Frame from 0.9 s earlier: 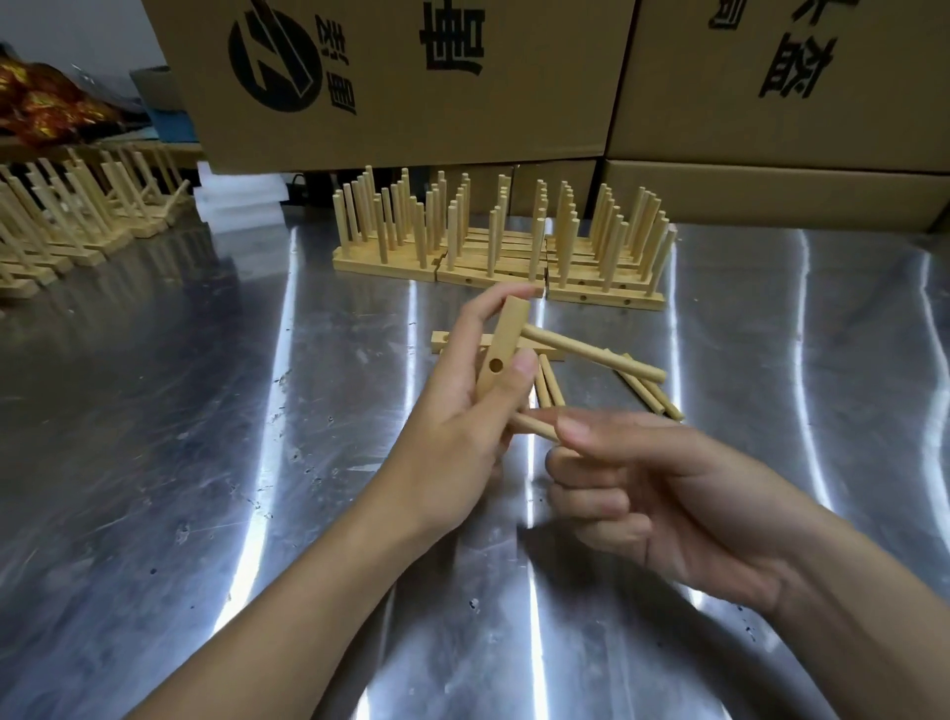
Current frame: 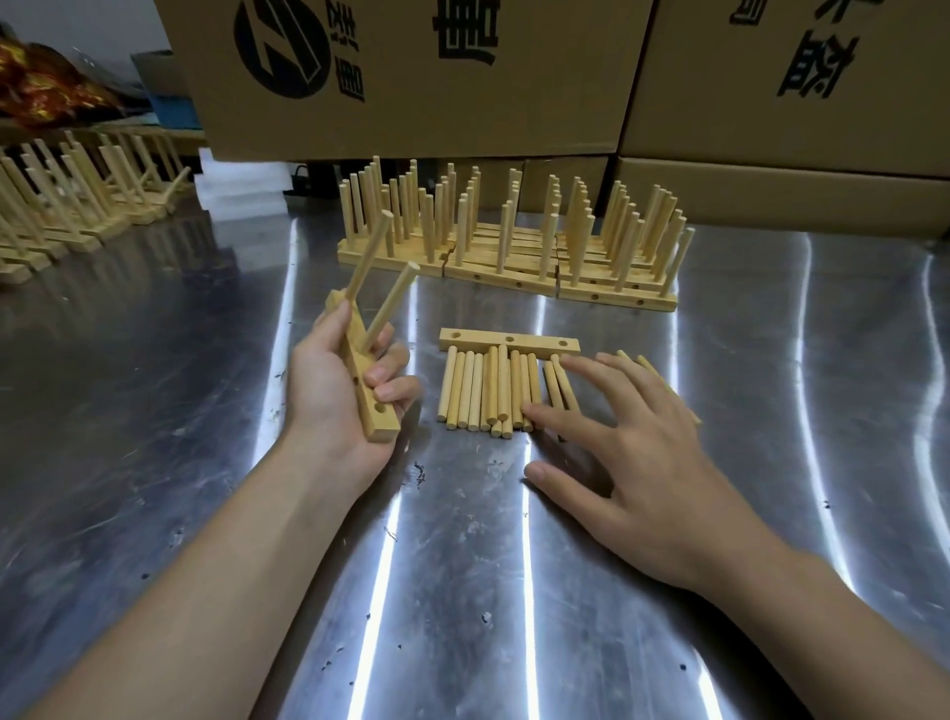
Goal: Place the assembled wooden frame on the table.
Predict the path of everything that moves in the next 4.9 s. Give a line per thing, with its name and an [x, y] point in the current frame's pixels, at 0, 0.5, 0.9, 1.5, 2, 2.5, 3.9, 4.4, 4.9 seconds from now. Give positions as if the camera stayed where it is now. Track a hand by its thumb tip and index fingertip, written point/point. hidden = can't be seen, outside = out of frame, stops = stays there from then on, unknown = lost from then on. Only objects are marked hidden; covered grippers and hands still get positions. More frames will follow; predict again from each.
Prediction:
wooden bar with pegs: [364, 368] [364, 370] [373, 372] [470, 395] [471, 401] [510, 379] [499, 400] [529, 397] [468, 306]
wooden dowel: [525, 392] [534, 452] [533, 488] [557, 444] [536, 489] [561, 515] hidden [594, 470] [540, 265]
left hand: [356, 301]/[374, 315] [359, 302]/[379, 320] [370, 306]/[381, 324] [471, 304]/[501, 352] [469, 316]/[495, 290] [521, 306]/[558, 267] [506, 334]/[525, 286] [542, 325]/[540, 279] [437, 299]/[428, 284]
right hand: [536, 463]/[526, 406] [576, 450]/[528, 440] [540, 489]/[530, 485] [567, 435]/[541, 430] [515, 495]/[508, 480] [506, 488]/[514, 557] [508, 497]/[539, 573] [571, 460]/[585, 463] [701, 349]/[709, 348]

